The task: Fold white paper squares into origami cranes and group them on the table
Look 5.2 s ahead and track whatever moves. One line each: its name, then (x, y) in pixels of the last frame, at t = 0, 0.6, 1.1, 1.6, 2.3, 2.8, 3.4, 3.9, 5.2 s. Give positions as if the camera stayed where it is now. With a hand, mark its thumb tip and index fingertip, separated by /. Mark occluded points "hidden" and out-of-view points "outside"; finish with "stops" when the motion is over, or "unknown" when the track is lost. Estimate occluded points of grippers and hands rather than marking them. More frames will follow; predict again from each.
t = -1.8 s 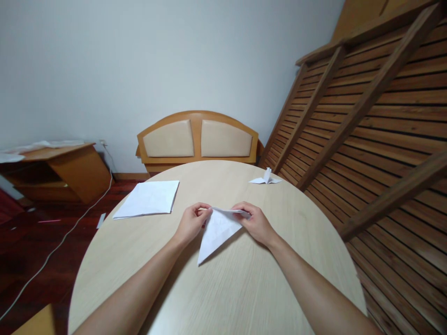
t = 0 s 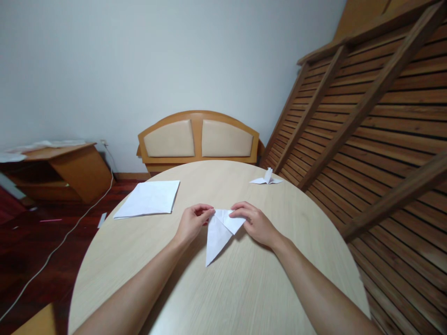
partly folded white paper: (221, 230) (221, 235) (223, 239) (226, 234) (224, 230) (225, 223) (225, 221) (225, 221) (235, 228)
left hand: (218, 210)/(214, 211) (221, 212)/(218, 215) (223, 218)/(218, 219) (222, 225)/(226, 215) (227, 239)/(225, 215) (222, 233)/(225, 217) (218, 226)/(225, 218) (222, 224)/(224, 211) (218, 238)/(233, 224)
right hand: (247, 221)/(229, 217) (230, 219)/(226, 223) (231, 220)/(226, 222) (235, 215)/(229, 216) (222, 233)/(222, 214) (234, 232)/(225, 214) (232, 225)/(225, 217) (234, 223)/(223, 216) (246, 220)/(230, 213)

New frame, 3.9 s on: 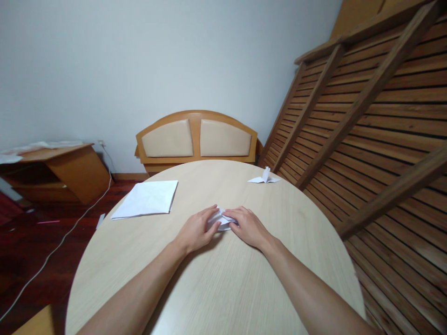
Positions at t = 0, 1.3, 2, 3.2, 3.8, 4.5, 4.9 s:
partly folded white paper: (223, 221) (232, 227) (226, 232) (228, 224) (223, 218) stops
left hand: (219, 223)/(222, 210) (216, 237)/(231, 223) (217, 232)/(227, 216) (223, 235)/(224, 218) (214, 229)/(223, 220) (216, 225)/(219, 226) (215, 224)/(221, 210)
right hand: (231, 222)/(221, 215) (243, 220)/(227, 212) (226, 232)/(221, 214) (224, 228)/(226, 209) (229, 223)/(222, 217) (228, 221)/(225, 221) (231, 218)/(224, 213)

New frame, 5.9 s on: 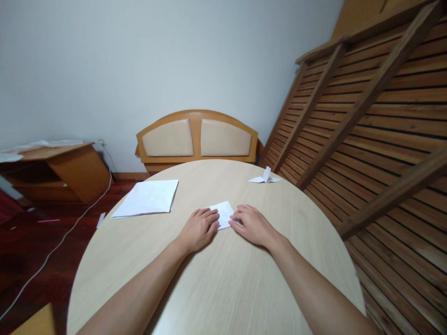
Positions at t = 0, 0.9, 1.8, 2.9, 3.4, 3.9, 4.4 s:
partly folded white paper: (222, 215) (223, 221) (227, 226) stops
left hand: (218, 223)/(222, 217) (222, 228)/(223, 219) (220, 236)/(229, 222) (225, 238)/(234, 226) (223, 236)/(232, 224) stops
right hand: (230, 222)/(231, 224) (232, 221)/(226, 220) (234, 225)/(232, 224) (233, 220)/(229, 212) (230, 237)/(225, 213) (229, 235)/(228, 212) (226, 237)/(224, 213)

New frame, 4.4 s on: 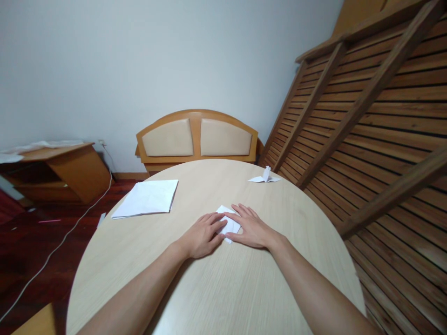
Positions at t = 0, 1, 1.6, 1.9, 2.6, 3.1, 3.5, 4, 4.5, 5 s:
left hand: (224, 236)/(229, 222) (219, 225)/(223, 211) (218, 222)/(218, 208) (218, 222)/(218, 208) (218, 225)/(220, 212) (214, 219)/(219, 219) (213, 221)/(219, 217) (218, 219)/(215, 221) (214, 217)/(211, 215) (214, 219)/(211, 220)
right hand: (226, 237)/(224, 213) (226, 224)/(225, 206) (229, 225)/(224, 208) (235, 225)/(226, 213) (235, 218)/(232, 218) (232, 219)/(228, 215) (232, 216)/(233, 221) (232, 216)/(232, 216) (230, 215)/(235, 219) (234, 217)/(227, 210)

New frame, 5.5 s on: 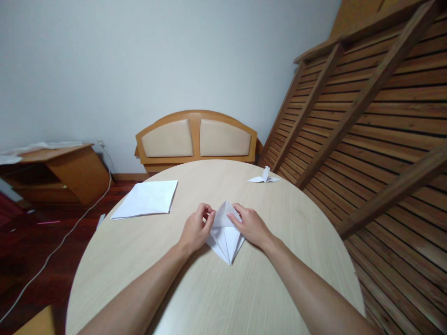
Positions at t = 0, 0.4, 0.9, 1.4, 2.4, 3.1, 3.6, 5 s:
partly folded white paper: (226, 234) (230, 235) (231, 238) (231, 239) (223, 239) (223, 228) (226, 230) (234, 249)
left hand: (214, 213)/(213, 215) (219, 221)/(217, 222) (220, 224)/(220, 220) (221, 219)/(224, 215) (213, 211)/(210, 214) (214, 218)/(213, 213) (217, 220)/(213, 208) (225, 223)/(225, 231)
right hand: (229, 214)/(227, 214) (228, 213)/(225, 209) (227, 211)/(223, 211) (228, 208)/(229, 205) (218, 237)/(222, 197) (222, 232)/(224, 200) (230, 216)/(228, 215) (229, 210)/(228, 213)

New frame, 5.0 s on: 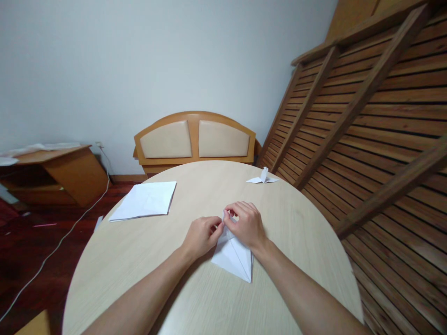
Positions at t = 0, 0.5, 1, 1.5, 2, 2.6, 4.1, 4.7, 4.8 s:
partly folded white paper: (233, 250) (229, 242) (225, 236) (223, 239) (224, 235) (217, 223) (222, 224) (222, 217) (222, 217)
left hand: (224, 224)/(224, 232) (217, 217)/(217, 224) (211, 215)/(211, 217) (210, 217)/(206, 208) (217, 230)/(226, 214) (210, 225)/(207, 211) (217, 228)/(219, 216) (211, 231)/(219, 215) (215, 228)/(219, 217)
right hand: (228, 211)/(226, 214) (232, 208)/(229, 207) (227, 220)/(226, 216) (218, 233)/(220, 224) (222, 231)/(221, 226) (216, 239)/(216, 218) (229, 240)/(220, 219) (229, 218)/(223, 221) (230, 215)/(226, 220)

